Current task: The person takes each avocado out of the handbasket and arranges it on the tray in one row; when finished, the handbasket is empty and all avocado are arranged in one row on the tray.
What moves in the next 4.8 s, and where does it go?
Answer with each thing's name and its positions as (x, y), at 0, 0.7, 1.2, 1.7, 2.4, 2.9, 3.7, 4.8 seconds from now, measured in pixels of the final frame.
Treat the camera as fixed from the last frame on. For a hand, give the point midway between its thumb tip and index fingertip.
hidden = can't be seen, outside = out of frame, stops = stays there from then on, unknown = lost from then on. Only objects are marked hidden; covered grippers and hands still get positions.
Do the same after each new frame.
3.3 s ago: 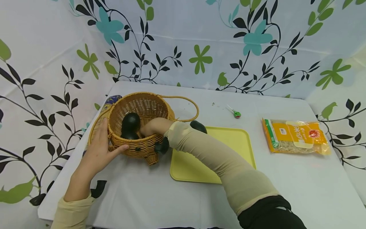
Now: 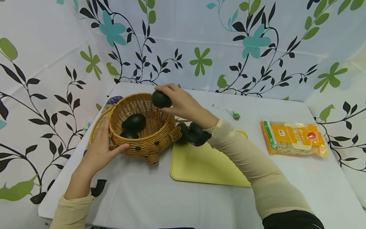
dark green avocado: (161, 99) (181, 99) (193, 99) (204, 98) (209, 100) (214, 109) (213, 126) (214, 133)
right hand: (155, 99) (174, 99) (186, 99) (198, 99) (203, 101) (209, 111) (207, 127) (210, 134)

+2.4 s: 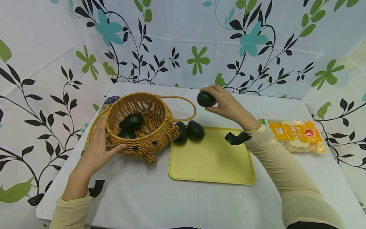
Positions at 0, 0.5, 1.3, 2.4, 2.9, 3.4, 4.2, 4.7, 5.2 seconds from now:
dark green avocado: (206, 99) (211, 108) (210, 125) (212, 131) stops
right hand: (200, 100) (206, 109) (205, 126) (208, 133) (206, 136) (205, 135) (211, 132) (213, 123) (210, 118)

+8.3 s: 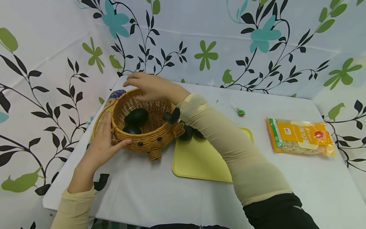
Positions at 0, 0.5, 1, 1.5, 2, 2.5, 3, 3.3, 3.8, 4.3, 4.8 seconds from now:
dark green avocado: (137, 117) (137, 117) (137, 117) (135, 119) (134, 119) (135, 120) (135, 121) (135, 122) (134, 118) (132, 115) (134, 108)
right hand: (127, 92) (123, 101) (126, 112) (136, 120) (133, 117) (134, 121) (133, 121) (133, 122) (132, 118) (131, 115) (132, 109)

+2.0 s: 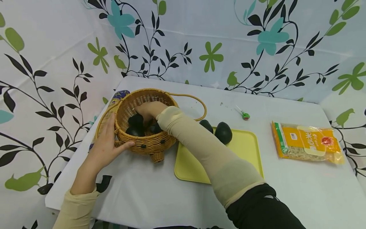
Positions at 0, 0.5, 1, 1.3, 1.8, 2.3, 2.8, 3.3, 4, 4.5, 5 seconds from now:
dark green avocado: (137, 121) (138, 122) (138, 122) (138, 123) (137, 119) (135, 116) (137, 109) (149, 99) (168, 87) (176, 87) (183, 88)
right hand: (136, 118) (137, 122) (136, 122) (136, 123) (135, 119) (134, 116) (135, 110) (146, 101) (163, 89) (171, 89) (178, 90)

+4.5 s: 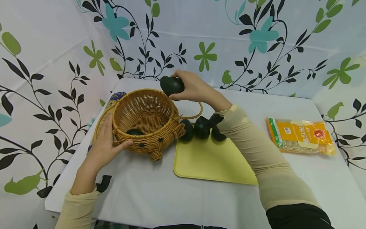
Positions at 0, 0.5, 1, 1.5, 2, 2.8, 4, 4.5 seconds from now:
dark green avocado: (172, 86) (178, 86) (192, 86) (209, 89) (216, 91) (230, 95) (240, 98) (240, 99)
right hand: (167, 88) (174, 88) (187, 88) (204, 90) (211, 92) (225, 95) (235, 97) (236, 98)

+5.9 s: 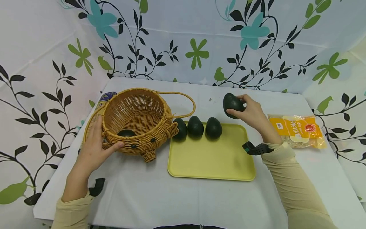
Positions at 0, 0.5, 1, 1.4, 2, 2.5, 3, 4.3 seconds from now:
dark green avocado: (233, 106) (232, 111) (233, 116) (232, 120) (231, 121) (229, 123) (228, 125) (230, 128)
right hand: (229, 104) (228, 109) (228, 114) (228, 117) (226, 119) (225, 121) (224, 123) (227, 120)

